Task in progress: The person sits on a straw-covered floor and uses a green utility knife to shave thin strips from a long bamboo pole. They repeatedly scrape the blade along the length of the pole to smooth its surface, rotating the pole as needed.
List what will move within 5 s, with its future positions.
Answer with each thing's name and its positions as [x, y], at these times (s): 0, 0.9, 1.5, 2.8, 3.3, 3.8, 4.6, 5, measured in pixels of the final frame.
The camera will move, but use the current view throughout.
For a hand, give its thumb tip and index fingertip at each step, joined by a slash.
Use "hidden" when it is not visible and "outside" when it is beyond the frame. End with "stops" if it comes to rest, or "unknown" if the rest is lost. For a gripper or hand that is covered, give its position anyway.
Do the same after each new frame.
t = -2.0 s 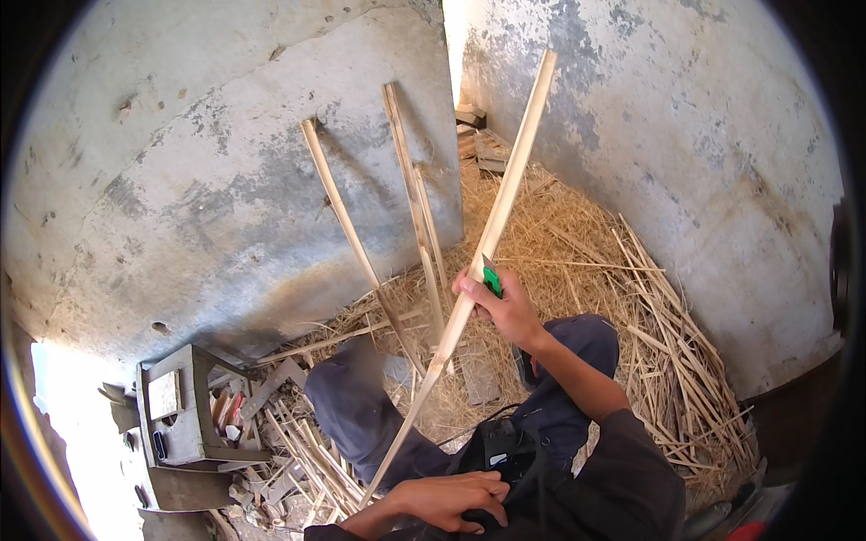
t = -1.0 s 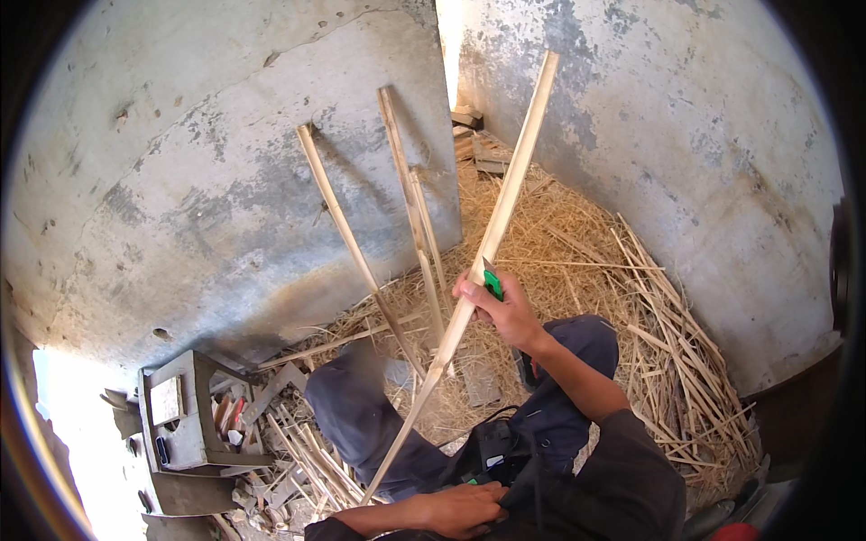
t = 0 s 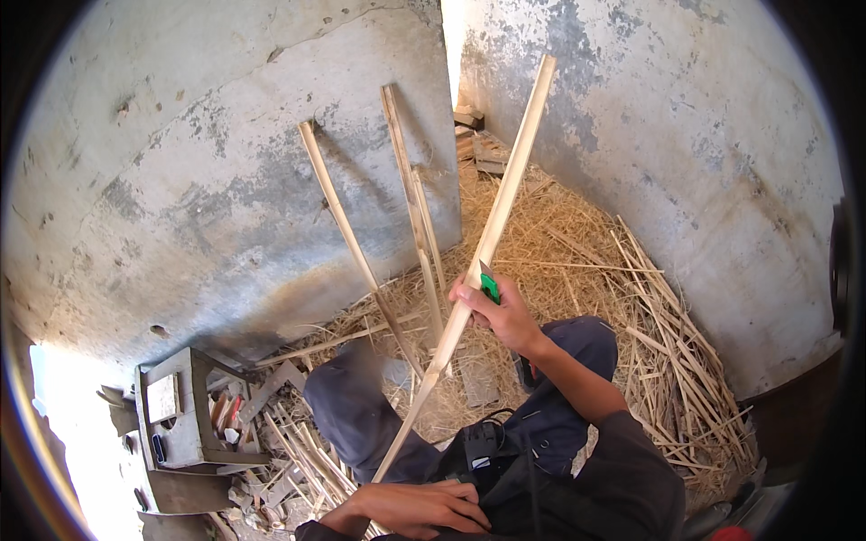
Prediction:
long bamboo strip: [470, 287] [473, 262] [449, 241] [467, 246] [463, 249] [482, 273] [483, 253] [478, 254]
green utility knife: [490, 288] [496, 266] [473, 330] [484, 307] [481, 310] [522, 243] [514, 251] [516, 249]
left hand: outside/[481, 534] [436, 375]/[414, 349] [427, 356]/[436, 337] [442, 376]/[442, 360] [437, 383]/[441, 367] [439, 406]/[445, 394] [447, 355]/[440, 332] [446, 365]/[437, 341]
right hand: [459, 288]/[448, 297] [464, 268]/[450, 272] [459, 348]/[464, 321] [460, 324]/[477, 299] [457, 329]/[479, 299] [504, 244]/[514, 236] [500, 257]/[504, 240] [502, 254]/[508, 232]

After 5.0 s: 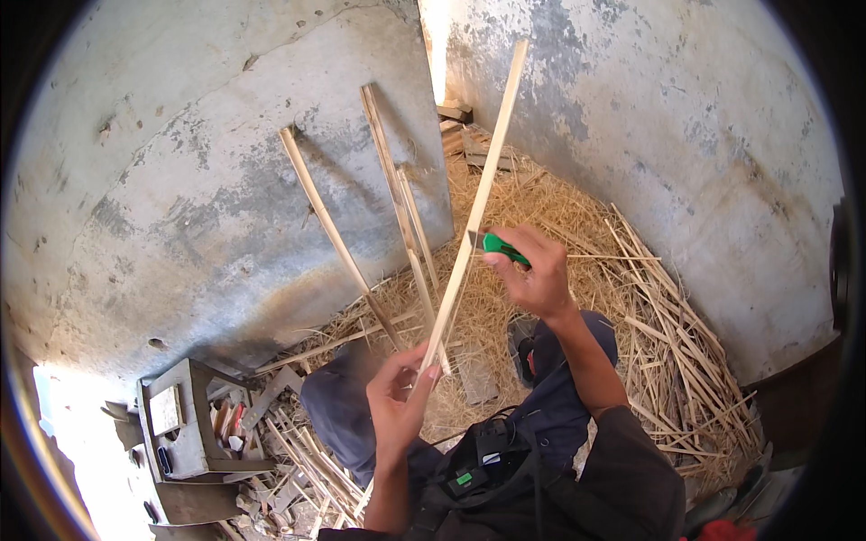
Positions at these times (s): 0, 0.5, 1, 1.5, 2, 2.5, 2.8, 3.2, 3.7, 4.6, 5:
long bamboo strip: [464, 254] [478, 287] [442, 265] [477, 267] [472, 252] [425, 240] [424, 240] [421, 240] [422, 240] [442, 275] [471, 294]
green utility knife: [502, 248] [564, 197] [521, 227] [515, 261] [499, 256] [448, 338] [448, 336] [447, 335] [447, 328] [478, 262] [540, 184]
left hand: [436, 369]/[426, 345] [430, 402]/[421, 381] [411, 390]/[404, 371] [435, 386]/[419, 357] [418, 376]/[421, 376] [409, 360]/[418, 360] [411, 363]/[417, 356] [409, 363]/[415, 359] [406, 369]/[414, 369] [416, 405]/[423, 405] [424, 431]/[431, 435]
right hand: [487, 253]/[494, 230] [549, 193]/[551, 184] [502, 232]/[499, 219] [478, 261]/[468, 250] [496, 261]/[489, 247] [436, 356]/[444, 330] [434, 354]/[443, 330] [434, 352]/[445, 328] [434, 344]/[443, 319] [460, 269]/[467, 253] [521, 172]/[524, 180]

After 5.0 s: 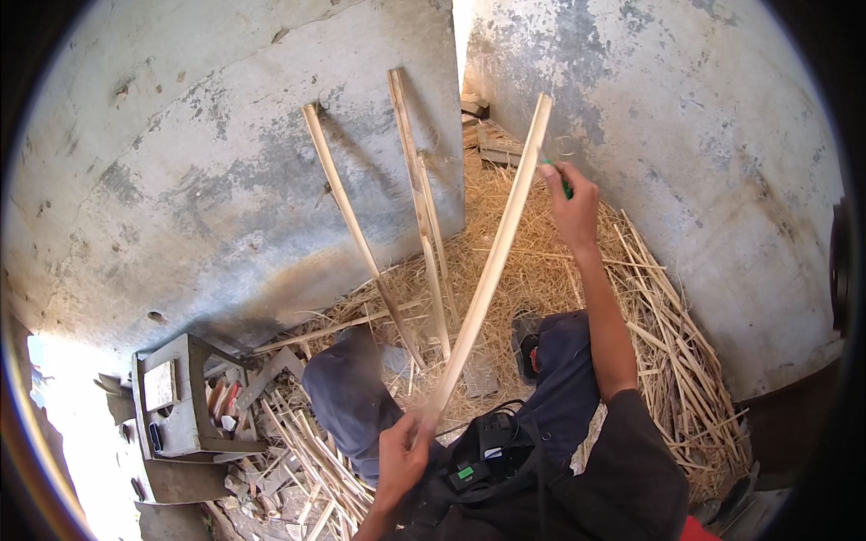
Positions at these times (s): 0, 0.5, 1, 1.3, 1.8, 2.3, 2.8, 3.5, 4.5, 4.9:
long bamboo strip: [487, 284] [465, 261] [487, 251] [485, 241] [457, 220] [441, 221] [434, 217] [429, 217] [451, 236] [464, 251]
green utility knife: [562, 181] [518, 229] [518, 247] [523, 245] [475, 305] [460, 322] [455, 330] [452, 326] [476, 288] [505, 255]
left hand: [431, 419]/[436, 424] [432, 400]/[434, 398] [444, 379]/[438, 365] [437, 366]/[434, 356] [430, 346]/[431, 334] [436, 344]/[418, 320] [439, 343]/[403, 319] [436, 343]/[406, 328] [438, 367]/[412, 354] [439, 389]/[416, 376]
right hand: [545, 168]/[545, 177] [496, 228]/[484, 214] [489, 246]/[475, 238] [507, 235]/[482, 231] [459, 322]/[464, 297] [446, 340]/[453, 313] [443, 346]/[447, 321] [441, 341]/[447, 315] [459, 298]/[470, 279] [486, 259]/[496, 248]

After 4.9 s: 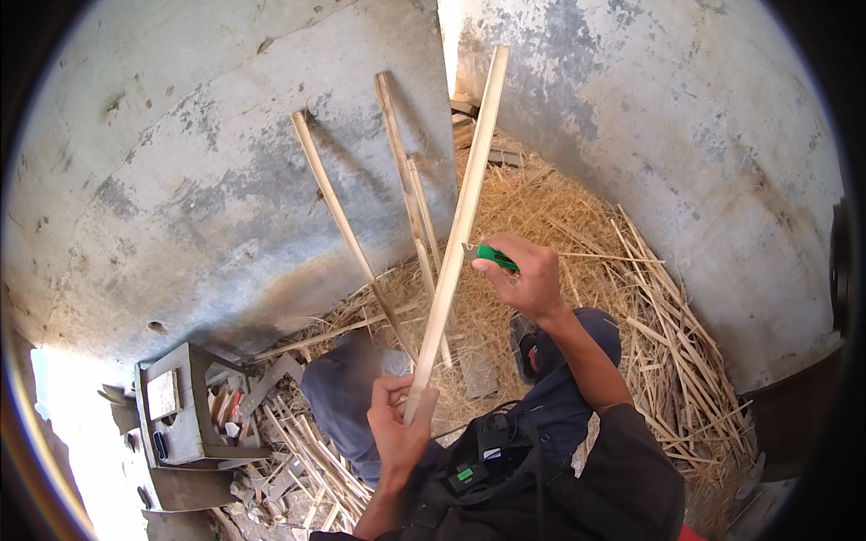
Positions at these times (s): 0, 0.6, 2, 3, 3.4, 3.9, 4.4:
long bamboo strip: [455, 254] [462, 244] [450, 225] [459, 230] [453, 230] [460, 226] [468, 230]
green utility knife: [495, 257] [502, 275] [464, 313] [491, 275] [485, 280] [488, 282] [488, 288]
left hand: [434, 392]/[411, 380] [431, 375]/[428, 370] [439, 341]/[436, 347] [442, 360]/[433, 368] [434, 363]/[427, 369] [444, 340]/[444, 346] [447, 344]/[446, 352]
right hand: [476, 262]/[485, 250] [471, 291]/[471, 269] [448, 335]/[455, 301] [470, 285]/[478, 262] [463, 290]/[471, 268] [466, 294]/[475, 270] [465, 303]/[477, 274]

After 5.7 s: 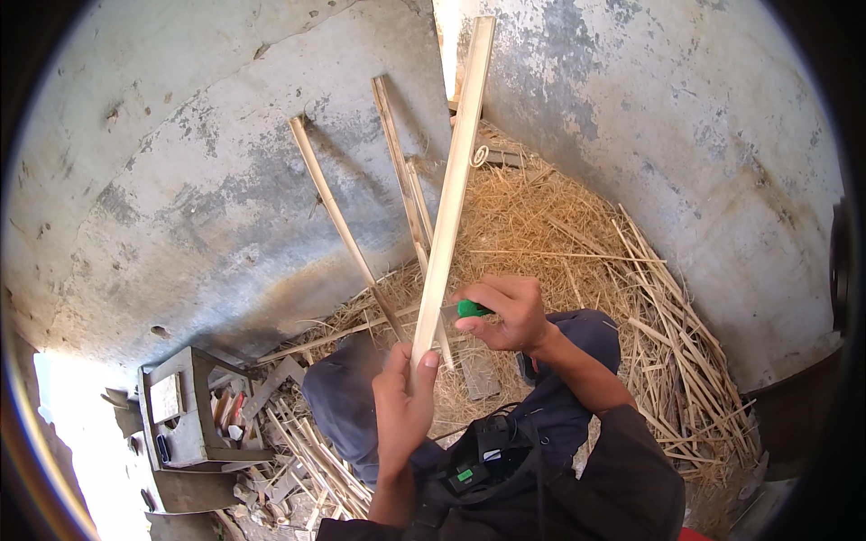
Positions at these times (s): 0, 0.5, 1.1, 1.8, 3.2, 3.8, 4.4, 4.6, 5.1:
long bamboo strip: [445, 233] [457, 237] [466, 247] [467, 280] [439, 317] [472, 290] [482, 288] [495, 276] [502, 273]
green utility knife: [472, 308] [475, 304] [496, 279] [516, 244] [574, 185] [517, 250] [528, 252] [542, 242] [572, 226]
left hand: [433, 354]/[433, 361] [437, 355]/[435, 362] [442, 367]/[437, 374] [439, 392]/[433, 397] [407, 419]/[407, 430] [427, 393]/[453, 405] [432, 387]/[450, 400] [453, 400]/[450, 384] [418, 412]/[417, 397]
right hand: [451, 326]/[462, 300] [454, 321]/[467, 295] [474, 287]/[484, 269] [495, 246]/[503, 235] [561, 180]/[565, 183] [485, 257]/[474, 242] [501, 256]/[487, 236] [511, 242]/[501, 223] [552, 208]/[539, 197]

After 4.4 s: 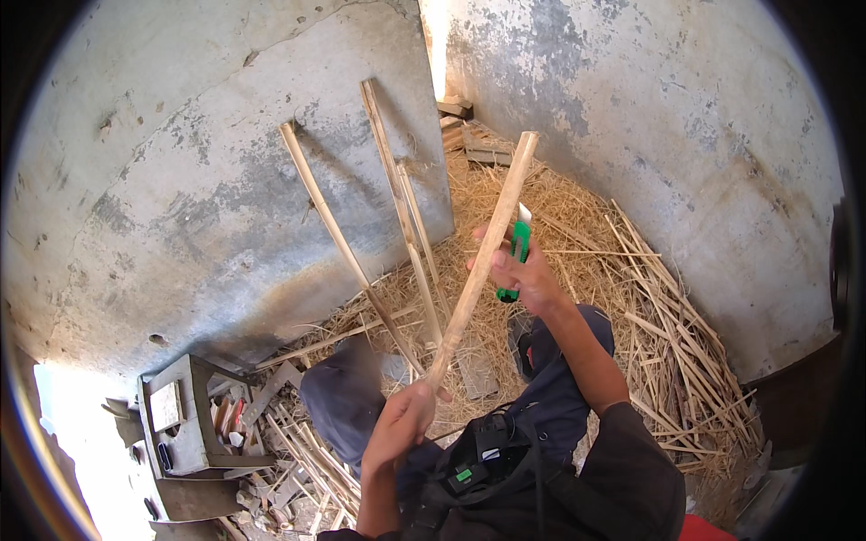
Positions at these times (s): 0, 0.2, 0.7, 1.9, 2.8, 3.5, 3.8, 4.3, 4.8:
long bamboo strip: [474, 287] [486, 274] [493, 271] [481, 216] [453, 203] [443, 203] [444, 209] [424, 203] [444, 205]
green utility knife: [518, 249] [532, 239] [562, 222] [493, 281] [452, 320] [450, 318] [508, 247] [452, 325] [454, 316]
left hand: [427, 386]/[446, 399] [448, 399]/[446, 383] [415, 412]/[414, 398] [431, 340]/[459, 334] [424, 340]/[426, 316] [421, 340]/[427, 320] [418, 359]/[427, 341] [406, 354]/[420, 340] [421, 356]/[424, 334]
right hand: [491, 255]/[477, 235] [500, 240]/[491, 221] [542, 205]/[529, 194] [457, 298]/[455, 277] [441, 340]/[448, 313] [437, 334]/[449, 308] [484, 245]/[495, 237] [441, 343]/[444, 318] [443, 334]/[446, 306]

